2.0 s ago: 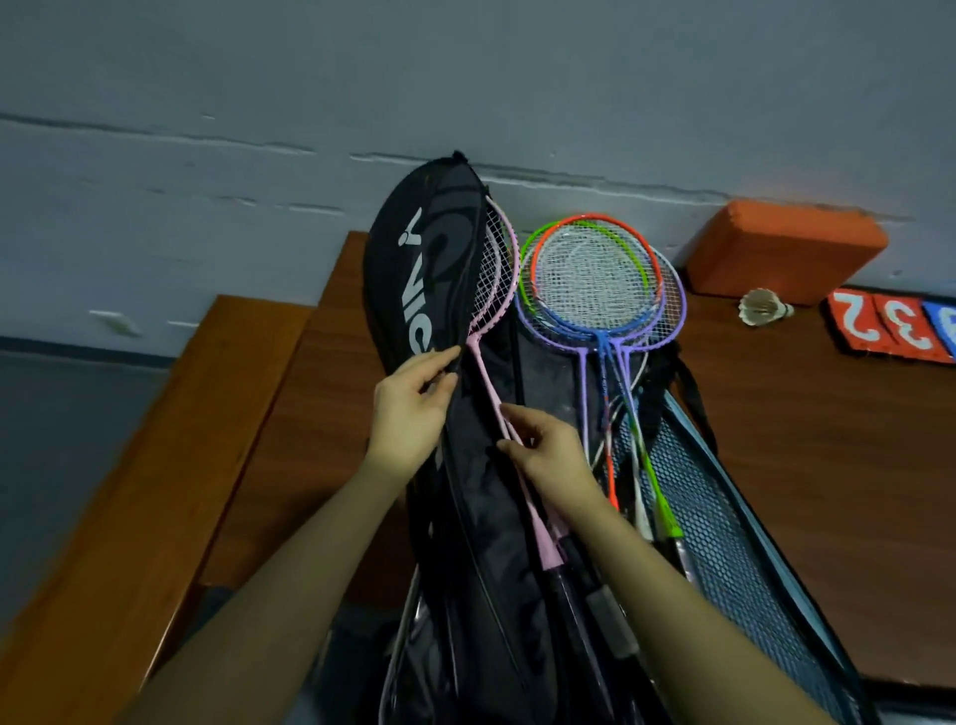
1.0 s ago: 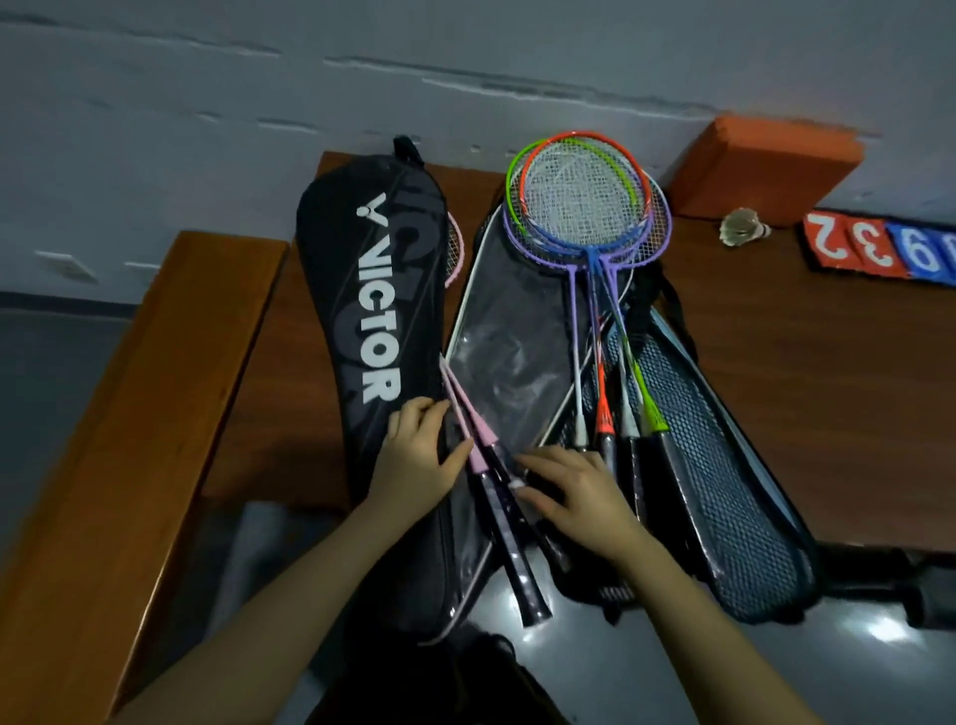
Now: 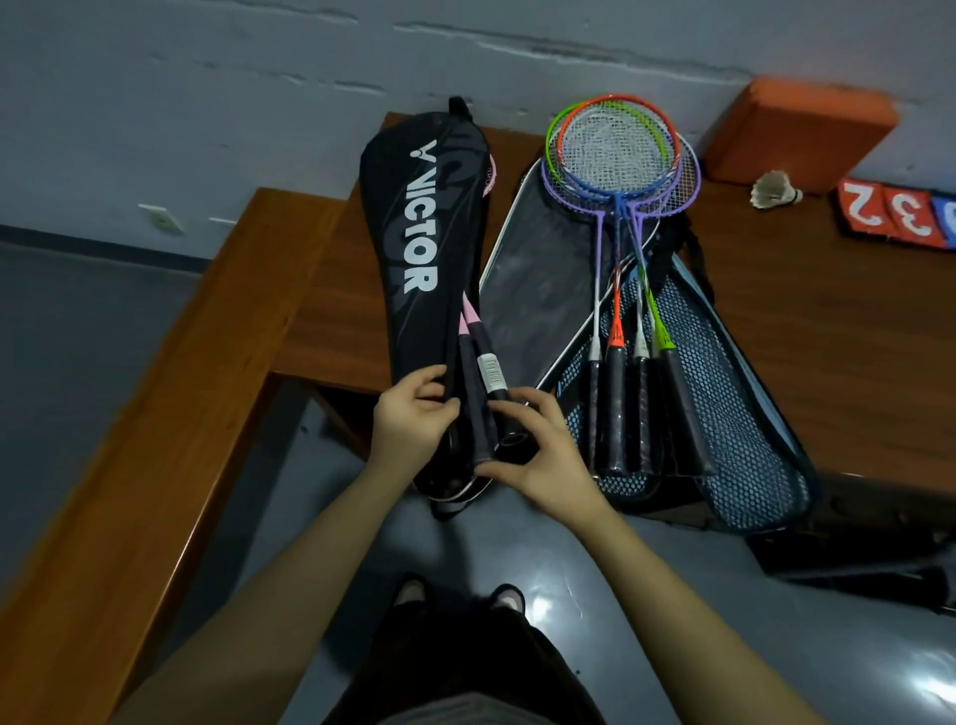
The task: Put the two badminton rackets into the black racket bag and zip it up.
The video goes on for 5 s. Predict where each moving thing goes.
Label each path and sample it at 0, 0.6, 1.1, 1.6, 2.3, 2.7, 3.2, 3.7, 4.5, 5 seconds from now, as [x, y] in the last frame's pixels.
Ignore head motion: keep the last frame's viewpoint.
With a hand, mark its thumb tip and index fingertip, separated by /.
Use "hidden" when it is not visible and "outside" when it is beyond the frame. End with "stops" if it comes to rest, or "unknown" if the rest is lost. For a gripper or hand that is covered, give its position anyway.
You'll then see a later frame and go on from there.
black Victor racket bag: [424, 284] [408, 258] [402, 254] [411, 255] [442, 272] [491, 288] [475, 264] [462, 250] [435, 229] [412, 222]
pair of pink badminton rackets: [466, 302] [453, 292] [454, 312] [467, 341] hidden hidden hidden hidden [464, 172] [430, 177]
left hand: [455, 401]/[443, 369] [449, 359]/[437, 327] [455, 347]/[441, 321] [466, 349]/[451, 316] [478, 386]/[485, 356] [536, 405]/[541, 371] [499, 294]/[501, 265] [485, 213]/[490, 191] [455, 167]/[455, 150] [423, 141]/[408, 116]
right hand: [475, 467]/[487, 403] [491, 430]/[500, 385] [481, 419]/[484, 390] [487, 401]/[482, 387] [516, 399]/[508, 395] [575, 424]/[579, 403] [532, 321]/[542, 299] [510, 231]/[519, 223] [477, 200]/[482, 188] [452, 187]/[444, 163]

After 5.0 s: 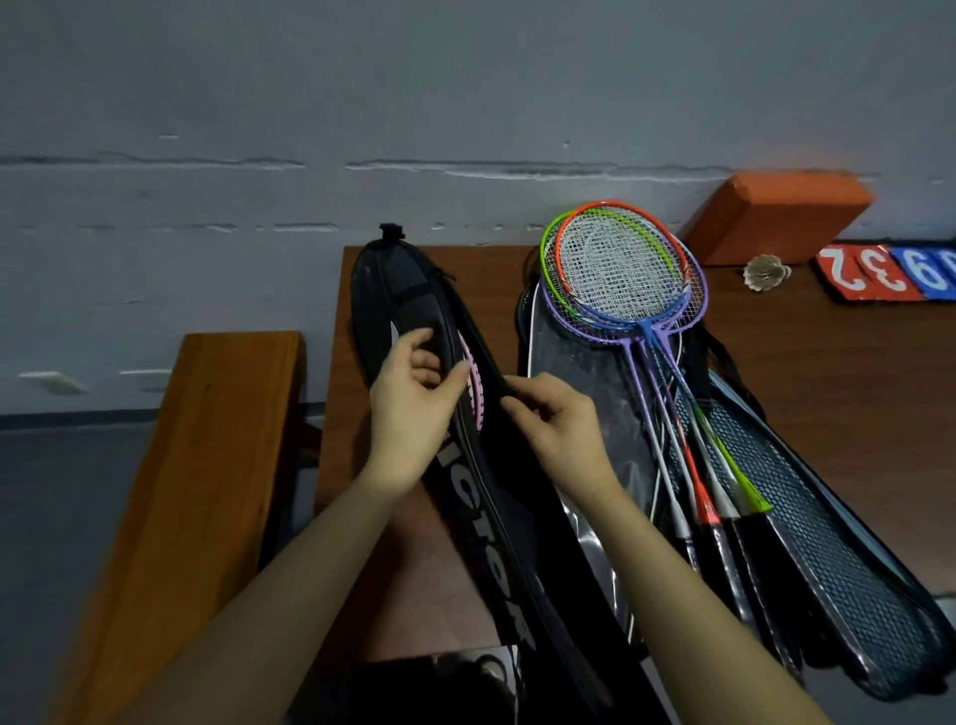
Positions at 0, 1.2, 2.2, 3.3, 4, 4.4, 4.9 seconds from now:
black Victor racket bag: [471, 463] [458, 488] [450, 511] [453, 494] [482, 517] [488, 511] [520, 542]
pair of pink badminton rackets: [474, 392] [490, 428] hidden hidden hidden hidden hidden
left hand: [464, 359]/[431, 324] [452, 389]/[443, 347] [403, 327]/[407, 320] [468, 385]/[468, 387] [530, 473]/[531, 465] [516, 464]/[517, 453] [610, 563]/[603, 540]
right hand: [506, 402]/[492, 377] [465, 325]/[459, 323] [521, 438]/[510, 434] [575, 513]/[564, 501] [597, 529]/[586, 522] [653, 574]/[642, 565] [690, 609]/[681, 603]

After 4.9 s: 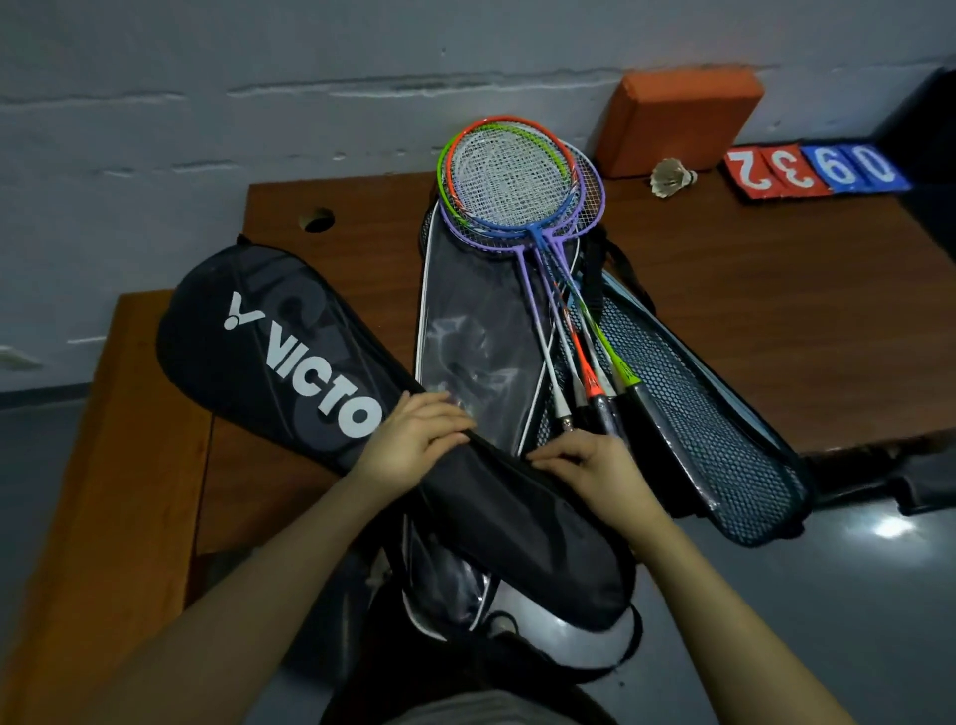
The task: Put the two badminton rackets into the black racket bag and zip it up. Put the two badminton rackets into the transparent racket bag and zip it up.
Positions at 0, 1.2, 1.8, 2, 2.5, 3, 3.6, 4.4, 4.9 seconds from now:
black Victor racket bag: [381, 419] [369, 404] [372, 397] [383, 393] [382, 403] [322, 395] [302, 373] [295, 357] [295, 357]
pair of orange and green badminton rackets: [563, 287] [563, 287] [563, 287] [563, 287] [563, 287] [563, 287] [563, 287] [563, 287] [550, 271]
left hand: [467, 431]/[471, 418] [477, 452]/[444, 410] [433, 450]/[388, 403] [407, 445]/[364, 406] [395, 443]/[362, 402] [292, 410]/[270, 370] [280, 429]/[263, 392] [448, 359]/[429, 325] [454, 305]/[434, 280]
right hand: [539, 465]/[529, 459] [588, 482]/[579, 451] [488, 467]/[481, 423] [463, 462]/[462, 409] [438, 443]/[439, 395] [342, 424]/[351, 380] [332, 444]/[337, 408] [523, 333]/[532, 320] [523, 302]/[528, 265]

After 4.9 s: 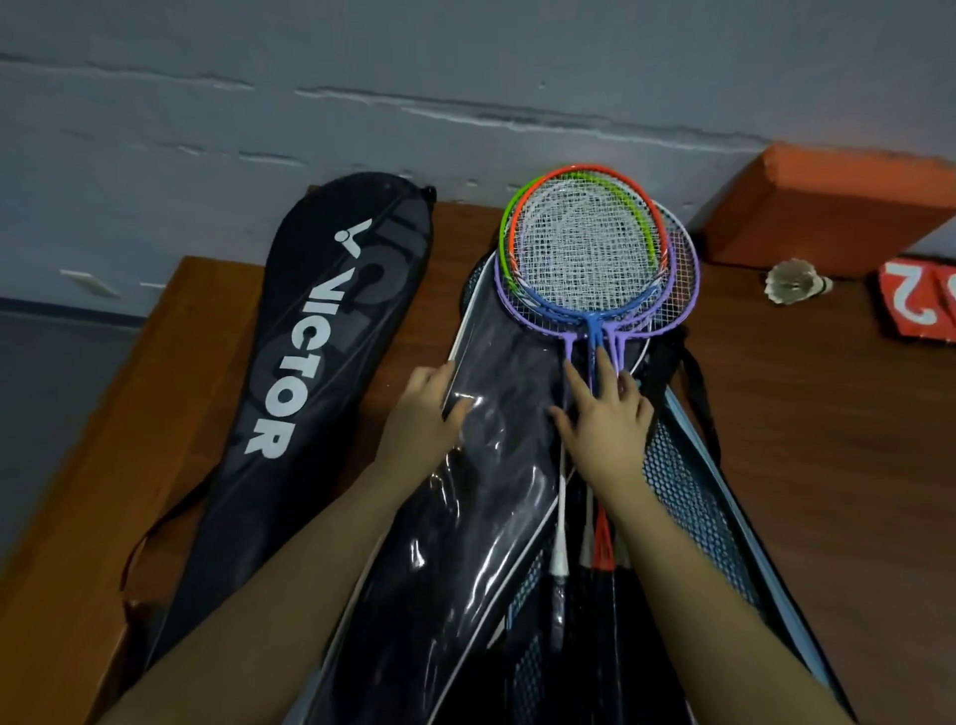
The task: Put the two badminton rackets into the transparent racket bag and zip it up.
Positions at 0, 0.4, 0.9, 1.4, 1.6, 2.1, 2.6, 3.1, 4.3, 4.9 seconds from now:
transparent racket bag with white piping: [478, 478] [488, 463] [473, 462] [438, 476] [434, 474] [450, 437] [383, 413] [323, 439] [338, 441] [358, 457]
pair of orange and green badminton rackets: [599, 374] [635, 386] [642, 399] [642, 402] [643, 401] [673, 408] [662, 414] stops
purple and white badminton racket: [566, 404] [592, 402] [576, 401] [547, 405] [545, 400] [581, 382] [548, 373] [489, 380] stops
left hand: [466, 396]/[453, 359] [479, 377]/[467, 339] [453, 360]/[449, 320] [415, 375]/[409, 336] [414, 375]/[410, 336] [444, 343]/[433, 299] [361, 329]/[347, 280] [294, 354]/[274, 304] [415, 495]/[384, 397] [422, 471]/[422, 418]
right hand: [554, 406]/[573, 362] [588, 413]/[607, 371] [587, 404]/[604, 372] [546, 430]/[556, 403] [550, 428]/[550, 398] [586, 417]/[584, 382] [566, 398]/[565, 372] [433, 406]/[460, 378] [407, 369]/[405, 328] [420, 385]/[424, 343]

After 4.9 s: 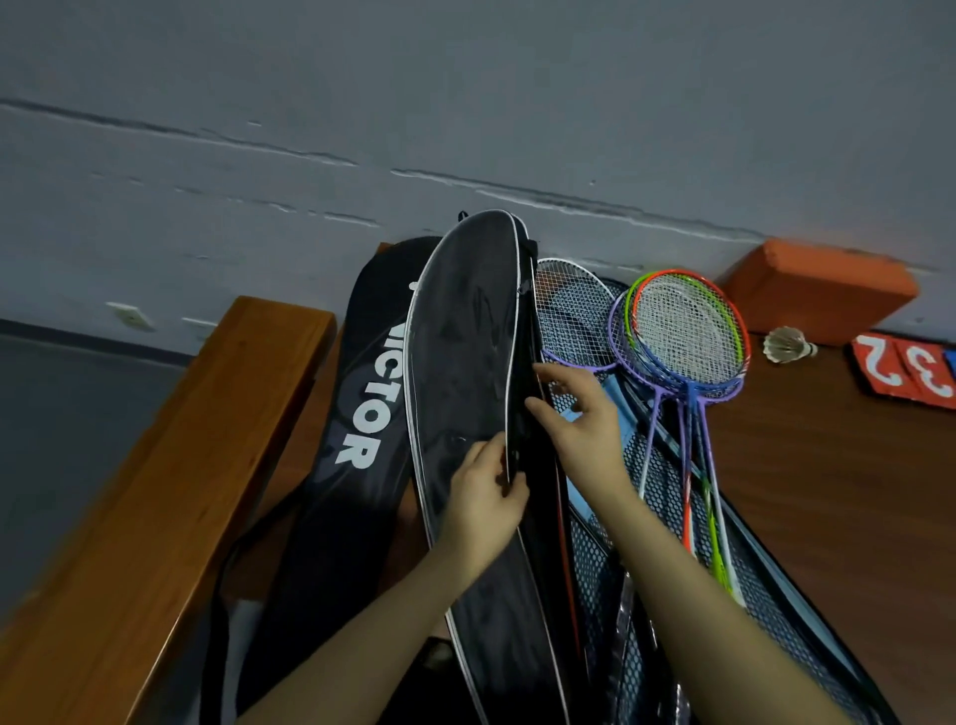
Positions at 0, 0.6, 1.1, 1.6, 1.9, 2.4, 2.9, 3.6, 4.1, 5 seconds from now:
transparent racket bag with white piping: [478, 456] [521, 463] [545, 451] [552, 450] [551, 450] [554, 447] [553, 447] [548, 459] [586, 460] [608, 492]
pair of orange and green badminton rackets: [695, 448] [695, 448] [695, 448] [690, 445] [689, 453] [698, 461] [695, 456] [717, 462] [739, 542] [680, 544]
left hand: [521, 474]/[520, 431] [511, 415]/[504, 347] [499, 402]/[512, 344] [573, 395]/[577, 344] [588, 399]/[593, 353] [593, 399]/[596, 357] [582, 394]/[583, 350] [594, 391]/[592, 348] [629, 375]/[626, 358] [651, 415]/[658, 386]
right hand: [529, 401]/[534, 367] [548, 412]/[556, 374] [598, 409]/[602, 368] [677, 457]/[695, 441] [695, 477]/[699, 459] [700, 475]/[717, 457] [700, 454]/[697, 461] [732, 475]/[719, 470] [755, 565]/[737, 543] [707, 565]/[692, 541]

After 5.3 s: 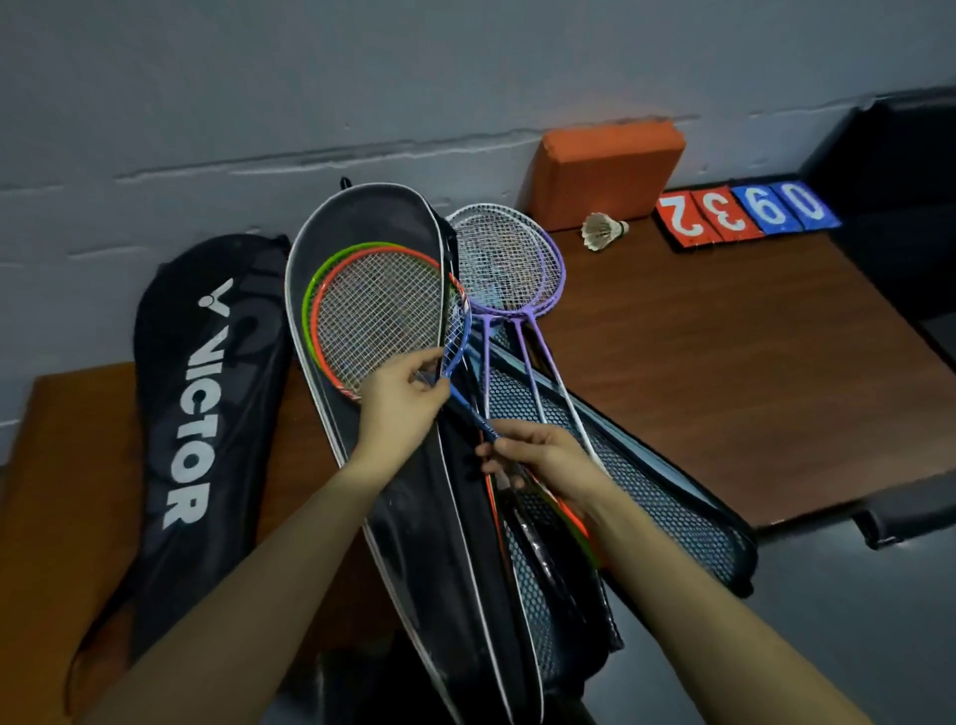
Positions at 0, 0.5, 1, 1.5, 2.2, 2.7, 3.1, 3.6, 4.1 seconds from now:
transparent racket bag with white piping: [418, 441] [390, 428] [397, 433] [405, 473] [412, 503] [410, 540] [395, 576] [393, 607] [405, 622]
pair of orange and green badminton rackets: [490, 433] [442, 395] [449, 410] [455, 441] [453, 463] [420, 501] [402, 531] [399, 546] [403, 556]
left hand: [445, 375]/[445, 346] [389, 365]/[386, 340] [468, 416]/[448, 374] [505, 651]/[460, 583] [470, 699]/[460, 652] [482, 692]/[468, 639] [461, 700]/[449, 667] [462, 702]/[436, 660] [474, 708]/[449, 686]
right hand: [494, 449]/[485, 427] [450, 401]/[443, 376] [508, 499]/[506, 466] [565, 705]/[554, 579] [563, 711]/[564, 636] outside/[521, 682] outside/[527, 702] outside/[524, 722] outside/[516, 686]

